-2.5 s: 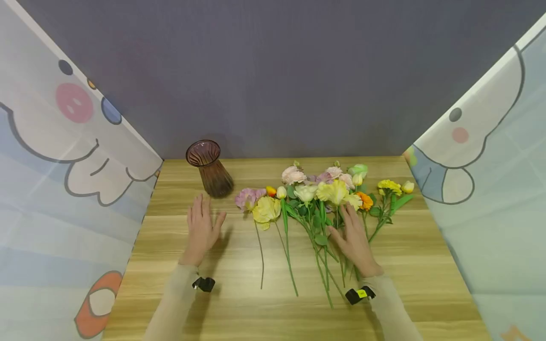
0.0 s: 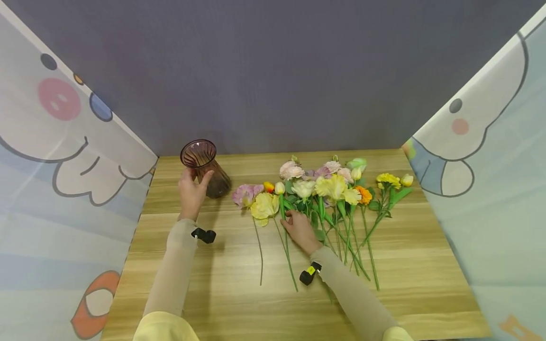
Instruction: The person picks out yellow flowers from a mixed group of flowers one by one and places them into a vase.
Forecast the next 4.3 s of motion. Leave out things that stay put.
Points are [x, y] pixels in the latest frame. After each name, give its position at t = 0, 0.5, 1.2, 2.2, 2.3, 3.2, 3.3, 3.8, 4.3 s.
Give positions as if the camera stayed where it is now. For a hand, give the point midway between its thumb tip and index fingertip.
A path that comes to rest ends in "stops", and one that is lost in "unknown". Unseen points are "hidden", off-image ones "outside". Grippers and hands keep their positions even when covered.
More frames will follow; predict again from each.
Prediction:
cream tulip: [280, 188] [280, 188] [286, 159] [297, 120] [301, 113] [291, 79] [281, 77] [218, 131] [221, 133]
right hand: [282, 220] [284, 220] [281, 196] [273, 157] [273, 149] [248, 108] [241, 109] [218, 140] [238, 164]

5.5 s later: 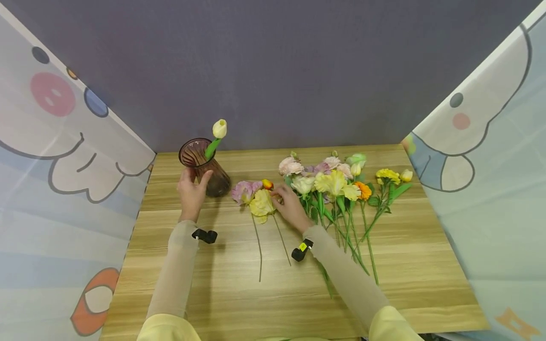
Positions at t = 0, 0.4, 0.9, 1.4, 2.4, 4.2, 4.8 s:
yellow ruffled flower: [262, 204] [262, 204] [262, 206] [263, 206] [269, 172] [250, 127] [208, 159]
right hand: [269, 199] [271, 211] [271, 217] [271, 220] [271, 191] [237, 131] [224, 163]

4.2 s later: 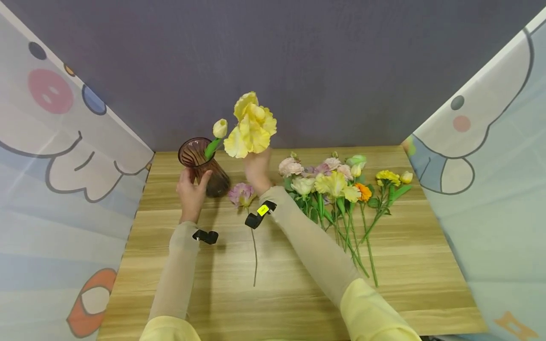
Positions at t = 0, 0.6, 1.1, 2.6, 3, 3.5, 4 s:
yellow ruffled flower: [251, 127] [208, 159] [194, 153] stops
orange-yellow tulip: [269, 186] [269, 186] [269, 186] [269, 186] [272, 187] [270, 187] [265, 168]
right hand: [238, 131] [224, 163] [240, 185] [275, 197] [276, 195] [275, 194] [270, 178]

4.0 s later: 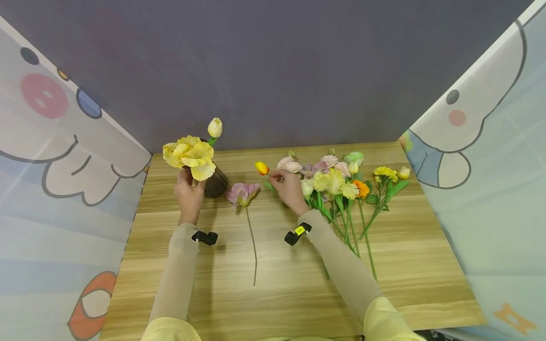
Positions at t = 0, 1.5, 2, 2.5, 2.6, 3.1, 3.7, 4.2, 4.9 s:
orange-yellow tulip: [262, 168] [323, 116] [330, 117] [284, 121] [272, 124] [231, 119] stops
right hand: [268, 177] [305, 119] [310, 118] [268, 125] [257, 129] [234, 174] [261, 202] [291, 206] [310, 213]

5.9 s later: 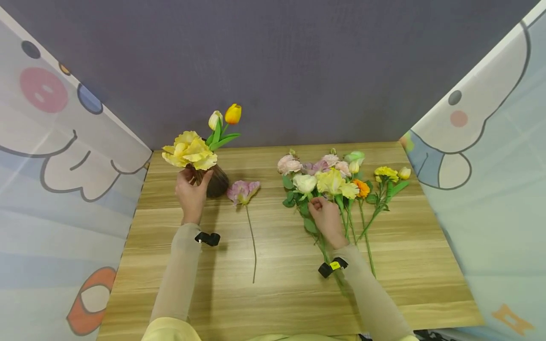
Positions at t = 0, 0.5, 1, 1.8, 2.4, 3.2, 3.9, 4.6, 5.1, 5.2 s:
pale yellow rose: [305, 183] [302, 173] [317, 150] [345, 139] [349, 136] [331, 129] [252, 130] [222, 145] [215, 144] [215, 144]
right hand: [310, 205] [306, 195] [308, 174] [314, 142] [316, 136] [296, 132] [232, 138] [217, 154] [232, 167] [237, 172]

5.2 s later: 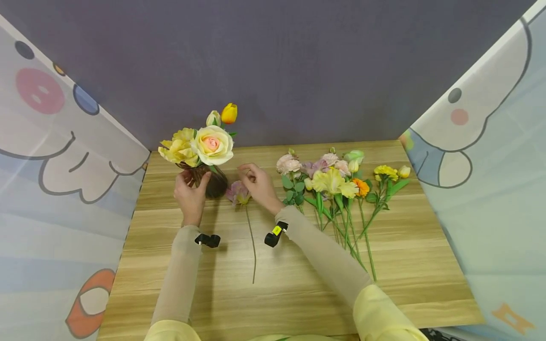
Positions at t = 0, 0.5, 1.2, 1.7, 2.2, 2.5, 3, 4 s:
yellow ruffled flower: [328, 180] [328, 180] [328, 180] [328, 180] [328, 182] [327, 181] [344, 157] [326, 136]
right hand: [236, 172] [261, 188] [301, 187] [330, 194] [335, 203] [333, 201] [331, 174] [292, 146]

